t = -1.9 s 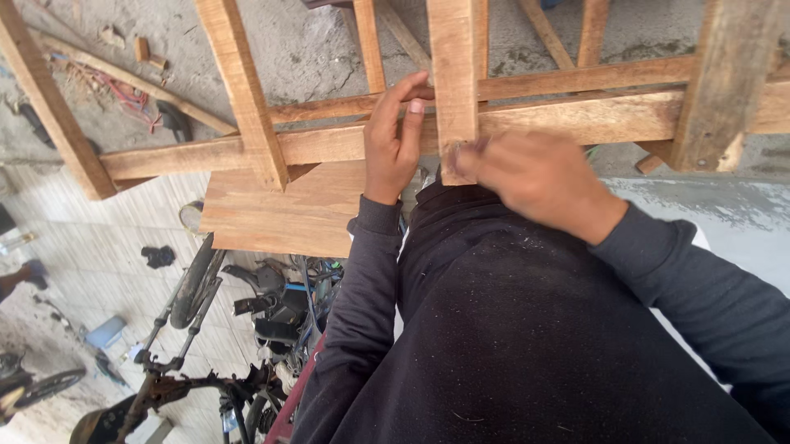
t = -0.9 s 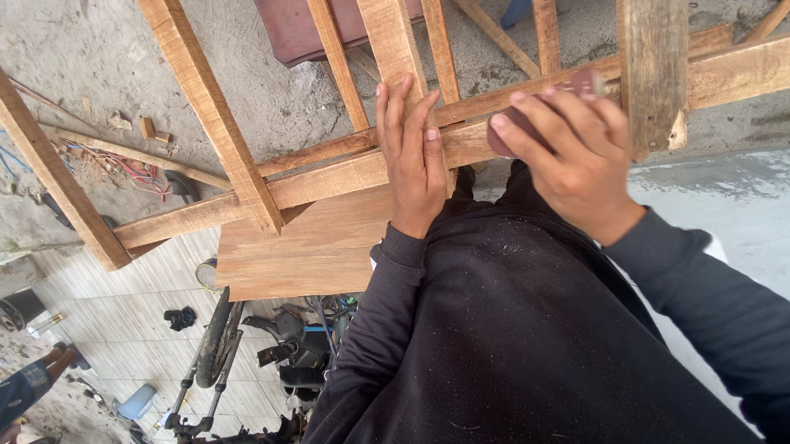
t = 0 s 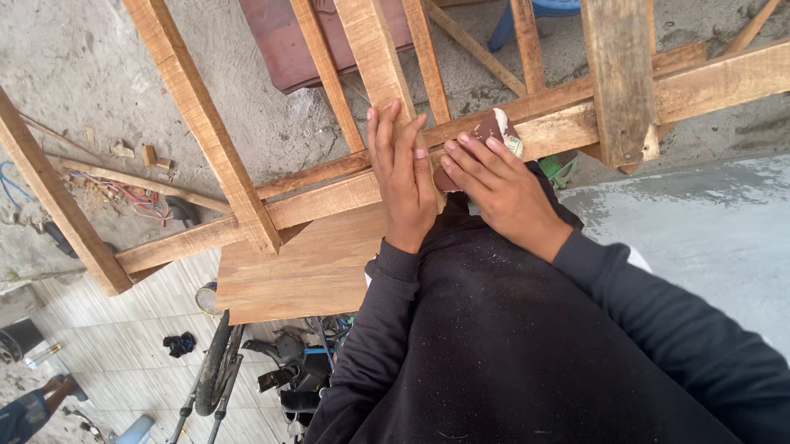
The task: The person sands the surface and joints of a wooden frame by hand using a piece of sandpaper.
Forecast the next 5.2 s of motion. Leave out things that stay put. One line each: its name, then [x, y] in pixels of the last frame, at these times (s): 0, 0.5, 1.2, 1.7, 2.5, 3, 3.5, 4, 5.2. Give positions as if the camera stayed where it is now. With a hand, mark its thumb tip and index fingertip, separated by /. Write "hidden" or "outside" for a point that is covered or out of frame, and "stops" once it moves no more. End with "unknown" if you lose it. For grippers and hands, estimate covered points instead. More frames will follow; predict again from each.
reddish-brown sandpaper with cream printed back: [481, 146] [623, 118] [749, 72] [738, 80] outside outside outside outside outside
left hand: [418, 145]/[425, 115] [477, 155]/[481, 119] [669, 103]/[678, 41] [671, 87]/[682, 30] [670, 93]/[689, 41] [744, 69]/[734, 22] outside outside outside
right hand: [480, 176]/[458, 152] [595, 155]/[580, 119] [710, 115]/[715, 70] [714, 118]/[714, 60] [733, 115]/[743, 60] outside outside outside outside

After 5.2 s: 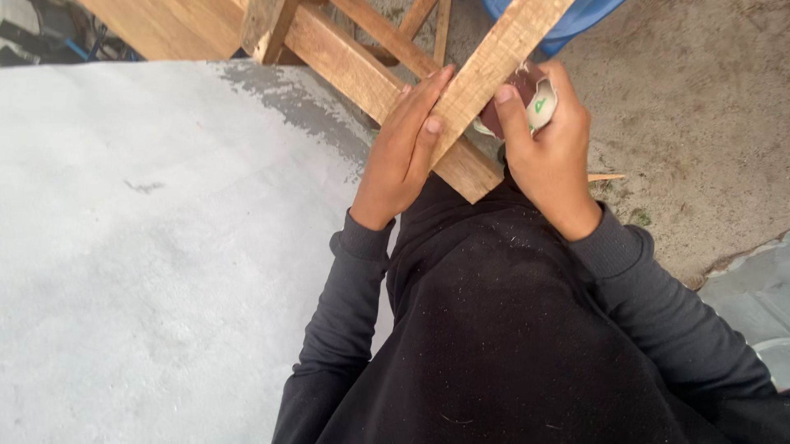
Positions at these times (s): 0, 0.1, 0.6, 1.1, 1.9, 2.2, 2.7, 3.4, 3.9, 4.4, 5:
reddish-brown sandpaper with cream printed back: [518, 105] [505, 130] [484, 142] [499, 129] [451, 173] [447, 180] [505, 113] [493, 138] [494, 132] [509, 106] [528, 73]
left hand: [432, 119]/[444, 75] [438, 118]/[450, 77] [440, 126]/[450, 78] [434, 126]/[449, 84] [437, 123]/[454, 79] [437, 123]/[455, 80] [437, 124]/[454, 80] [487, 124]/[496, 47] [479, 107]/[496, 33] [474, 104]/[491, 35] [473, 106]/[491, 39]
right hand: [502, 96]/[511, 94] [486, 116]/[485, 113] [468, 135]/[473, 123] [491, 116]/[490, 97] [456, 162]/[445, 161] [457, 169]/[443, 170] [519, 109]/[499, 96] [508, 136]/[499, 102] [505, 129]/[484, 96] [527, 99]/[494, 76] [524, 61]/[534, 28]

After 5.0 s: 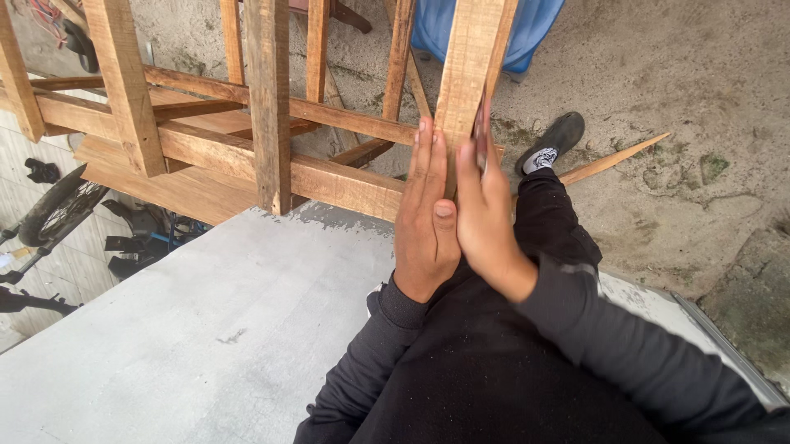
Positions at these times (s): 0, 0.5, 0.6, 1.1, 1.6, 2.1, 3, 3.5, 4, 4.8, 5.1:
reddish-brown sandpaper with cream printed back: [483, 136] [486, 137] [504, 71] [519, 8] outside outside outside outside outside outside outside
left hand: [441, 195]/[436, 131] [434, 204]/[439, 135] [435, 204]/[440, 137] [463, 185]/[446, 124] [464, 158]/[452, 101] [489, 108]/[464, 47] outside outside outside [412, 45]/[395, 44] [412, 48]/[396, 47]
right hand: [471, 133]/[471, 98] [477, 127]/[489, 81] [489, 75]/[488, 46] [507, 27]/outside outside outside outside outside outside outside outside

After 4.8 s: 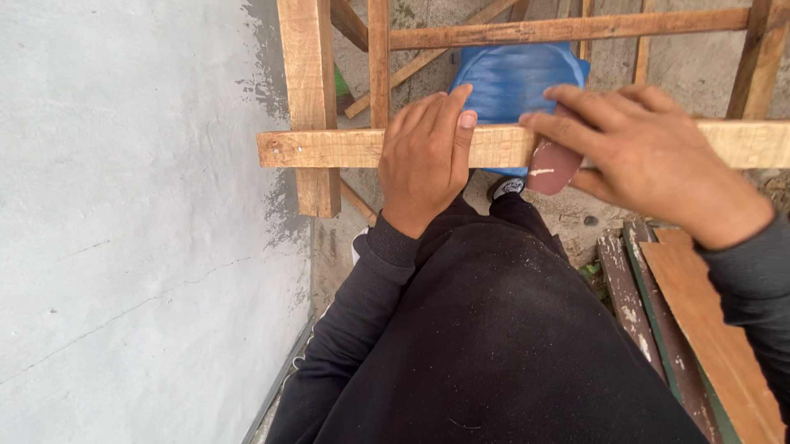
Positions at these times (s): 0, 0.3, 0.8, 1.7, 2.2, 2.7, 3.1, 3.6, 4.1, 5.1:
reddish-brown sandpaper with cream printed back: [558, 150] [564, 155] [524, 158] [500, 148] [520, 166] [504, 156] [506, 151] [527, 147] [535, 152] [621, 146]
left hand: [467, 114]/[466, 88] [465, 114]/[464, 89] [458, 112]/[456, 87] [455, 115]/[456, 87] [493, 180]/[475, 99] [491, 179]/[484, 123] [439, 115]/[444, 103] [433, 104]/[435, 93] [429, 104]/[433, 94] [579, 106]/[564, 85]
right hand: [574, 184]/[534, 116] [553, 157]/[571, 110] [510, 166]/[522, 116] [514, 127]/[526, 123] [504, 134]/[504, 92] [504, 202]/[485, 111] [492, 183]/[485, 104] [497, 183]/[519, 125] [500, 183]/[536, 132] [602, 177]/[660, 141]

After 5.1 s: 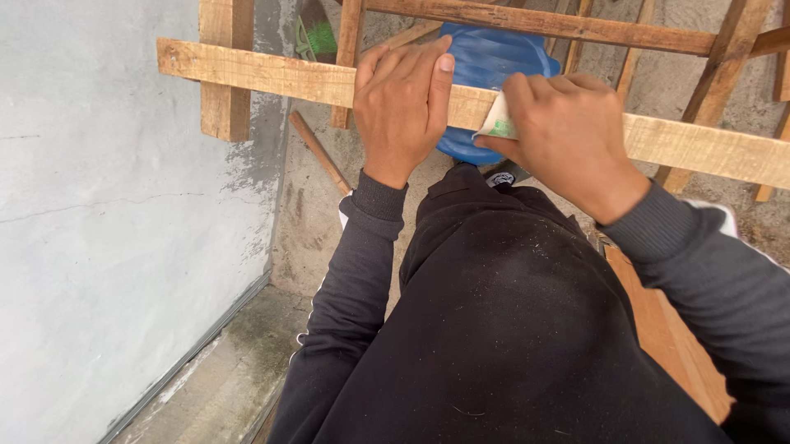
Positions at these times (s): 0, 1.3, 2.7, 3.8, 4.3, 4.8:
reddish-brown sandpaper with cream printed back: [504, 118] [698, 150] [708, 163] outside outside outside
left hand: [444, 58]/[447, 41] [531, 134]/[545, 71] [718, 122]/[698, 77] outside outside outside
right hand: [486, 147]/[536, 118] [651, 168]/[700, 122] [699, 191]/[736, 133] outside outside outside

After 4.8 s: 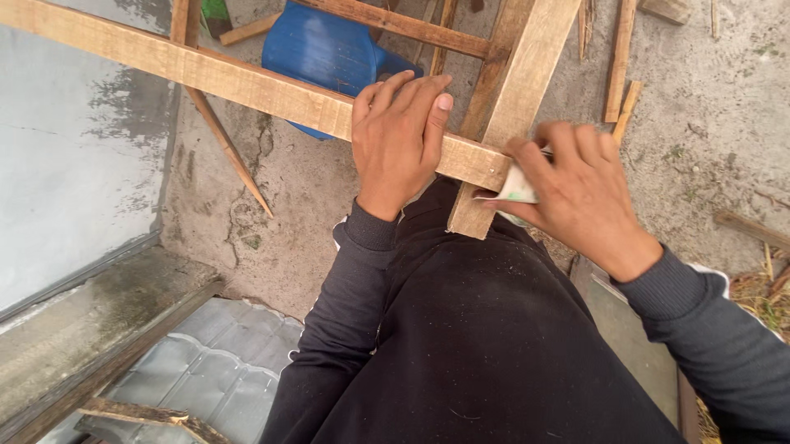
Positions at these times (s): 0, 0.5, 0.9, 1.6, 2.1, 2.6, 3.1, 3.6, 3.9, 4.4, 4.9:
reddish-brown sandpaper with cream printed back: [521, 183] [492, 104] [511, 121] [505, 73] [514, 59] [521, 34] [515, 58] [511, 100] [562, 31] outside outside
left hand: [441, 98]/[443, 78] [448, 111]/[443, 107] [494, 109]/[492, 97] [514, 78]/[465, 40] [506, 66]/[474, 40] [501, 58]/[461, 42] [465, 82]/[439, 69] [450, 95]/[434, 82] [449, 91]/[432, 82] [522, 14]/[483, 7] [504, 30]/[472, 25]
right hand: [476, 212]/[504, 147] [480, 120]/[478, 70] [497, 133]/[494, 108] [538, 98]/[511, 62] [563, 63]/[533, 52] [589, 12]/[525, 23] [570, 33]/[512, 60] [557, 79]/[520, 118] outside/[573, 22] outside outside

